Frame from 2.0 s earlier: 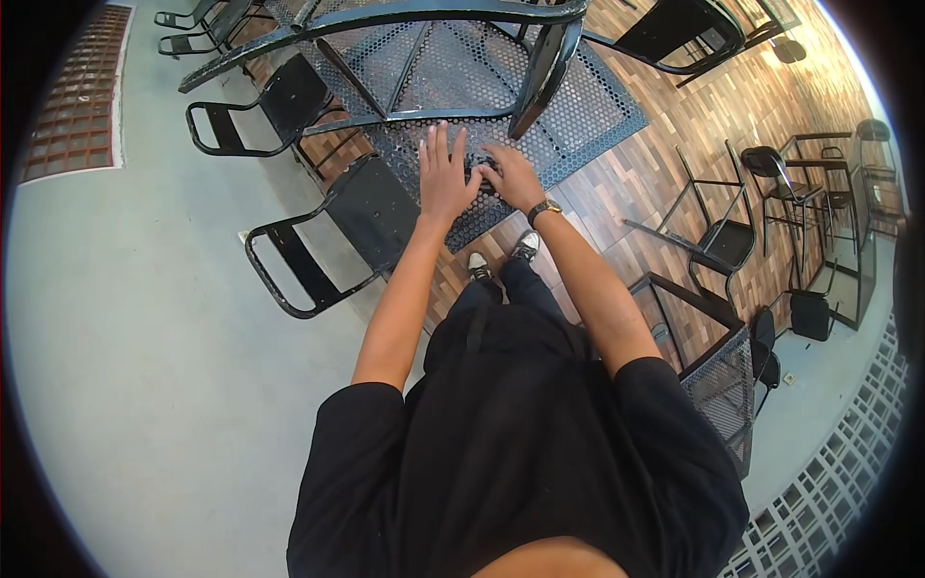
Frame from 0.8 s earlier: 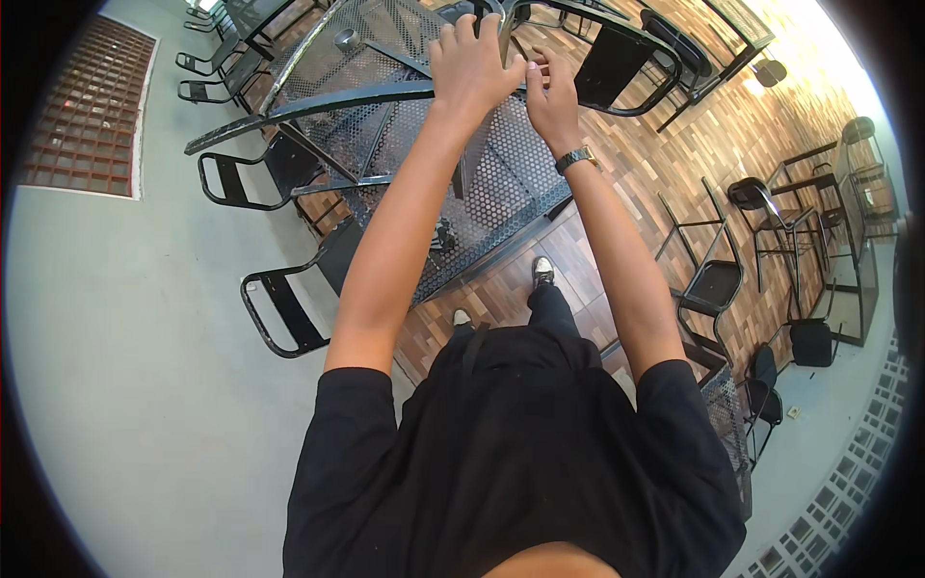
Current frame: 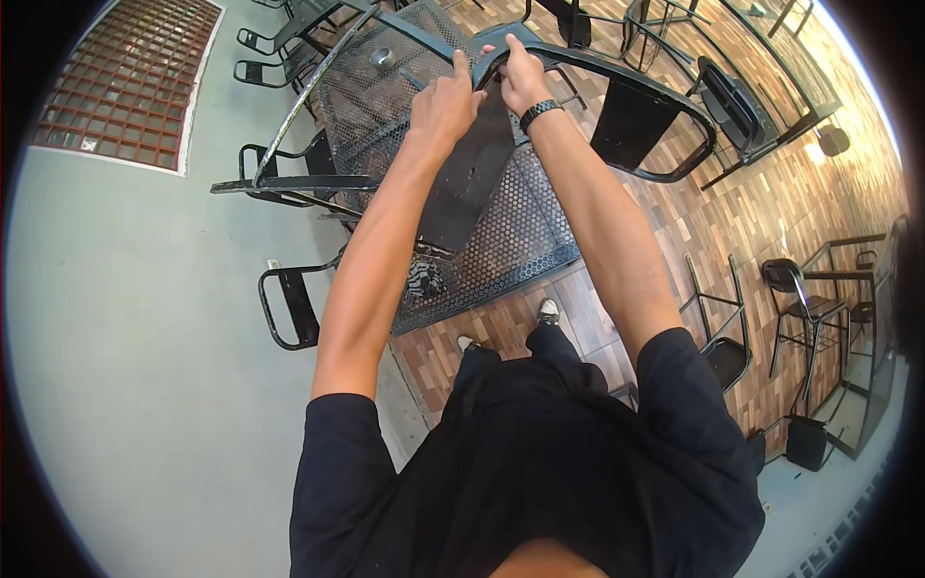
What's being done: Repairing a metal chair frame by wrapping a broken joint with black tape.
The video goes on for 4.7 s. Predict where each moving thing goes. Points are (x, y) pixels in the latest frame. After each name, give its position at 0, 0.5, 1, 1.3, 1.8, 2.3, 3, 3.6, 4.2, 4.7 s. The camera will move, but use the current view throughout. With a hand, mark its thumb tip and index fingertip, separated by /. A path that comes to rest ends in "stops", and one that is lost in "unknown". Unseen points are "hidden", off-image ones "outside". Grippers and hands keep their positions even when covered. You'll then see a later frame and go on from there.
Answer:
black metal chair: (474, 166) (449, 99) (446, 65) (481, 77) (458, 93) (482, 63) (371, 81) (368, 150) (384, 191) (376, 202)
left hand: (482, 96)/(451, 53) (423, 16)/outside (315, 12)/(285, 11) (306, 54)/(301, 49) (280, 71)/(278, 62) (293, 56)/(295, 50) outside outside (272, 135)/(282, 136) (308, 170)/(309, 177)
right hand: (508, 30)/(492, 47) outside outside (255, 12)/outside (256, 20)/outside outside outside (277, 21)/outside (324, 153)/(308, 127) (330, 185)/(316, 169)

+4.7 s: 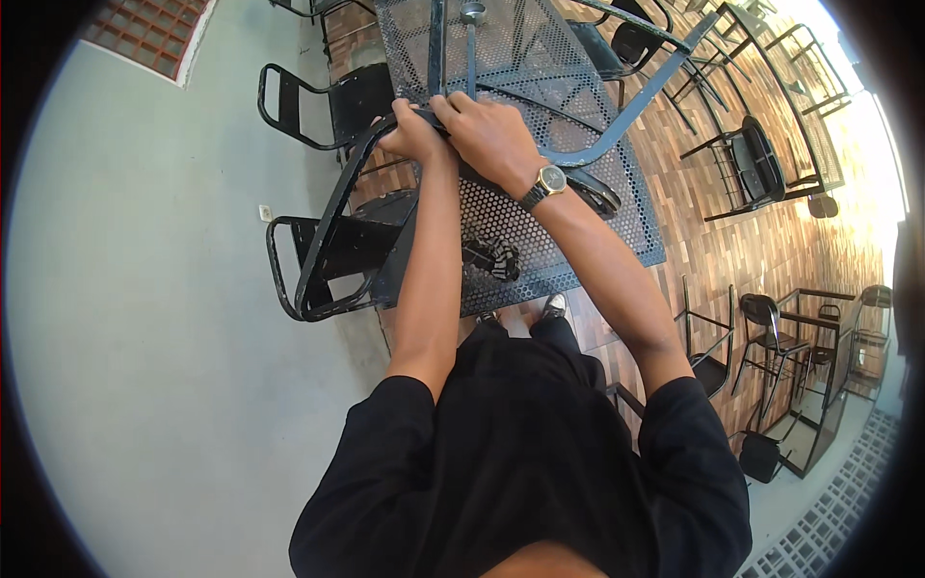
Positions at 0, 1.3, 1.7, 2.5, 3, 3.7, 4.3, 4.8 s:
black metal chair: (470, 162) (498, 161) stops
black checked cloth: (491, 259) (480, 249) (513, 244) (633, 232) (685, 189) (687, 142) (746, 34) (686, 50)
left hand: (405, 99)/(403, 108) (491, 242)/(473, 221) (513, 249)/(508, 227) (607, 211)/(607, 217) (659, 171)/(655, 173) (668, 145)/(657, 140) (669, 47)/(665, 40) (609, 32)/(590, 25)
right hand: (457, 125)/(446, 100) (489, 239)/(479, 230) (506, 252)/(508, 222) (629, 226)/(624, 223) (688, 190)/(676, 195) (690, 127)/(676, 126) (715, 33)/(710, 17) (651, 37)/(644, 13)

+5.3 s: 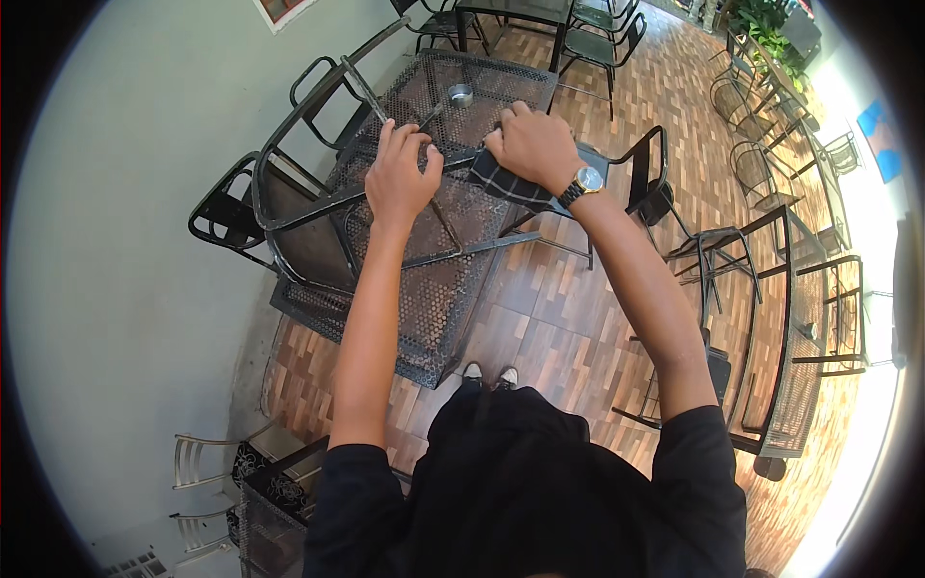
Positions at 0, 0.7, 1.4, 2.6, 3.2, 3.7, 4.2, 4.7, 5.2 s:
black checked cloth: (509, 173) (505, 174) (484, 180) (529, 168) (513, 168) (550, 161) (536, 164) (507, 170) (497, 165)
right hand: (493, 132)/(508, 126) (474, 143)/(505, 141) (449, 147)/(482, 142) (513, 135)/(532, 129) (489, 161)/(502, 129) (527, 144)/(521, 123) (515, 143)/(523, 127) (497, 140)/(500, 125) (474, 133)/(486, 114)

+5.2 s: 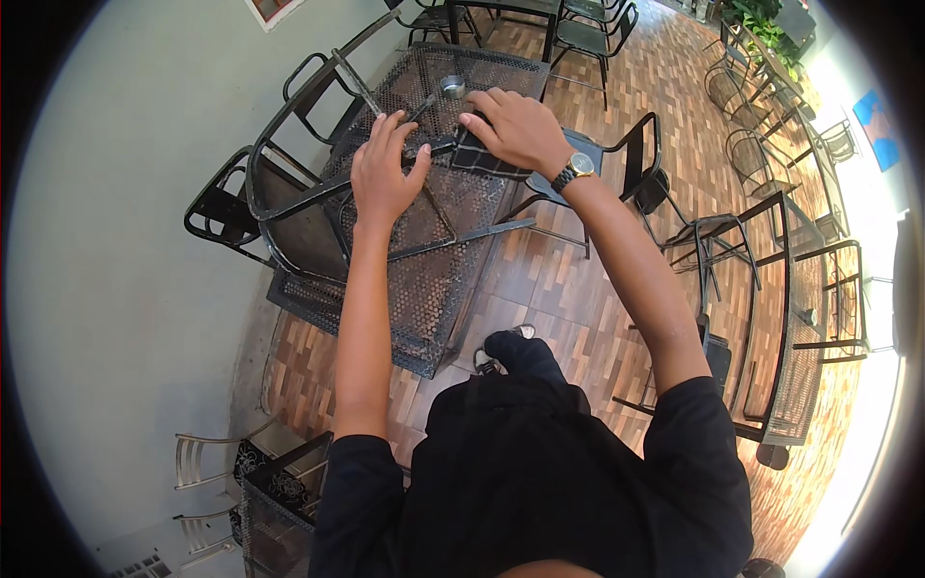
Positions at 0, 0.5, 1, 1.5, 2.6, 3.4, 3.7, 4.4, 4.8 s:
black checked cloth: (488, 150) (521, 144) (522, 159) (515, 147) (506, 153) (500, 154) (496, 149) (525, 161) (512, 162)
left hand: (425, 148)/(412, 124) (502, 154)/(497, 113) (491, 153)/(478, 116) (477, 153)/(471, 116) (457, 149)/(441, 135) stops
right hand: (465, 119)/(477, 101) (513, 117)/(518, 91) (485, 109)/(521, 128) (492, 148)/(500, 116) (476, 132)/(498, 122) (475, 137)/(498, 121) (476, 148)/(497, 122) (467, 126)/(509, 128) (456, 124)/(501, 128)

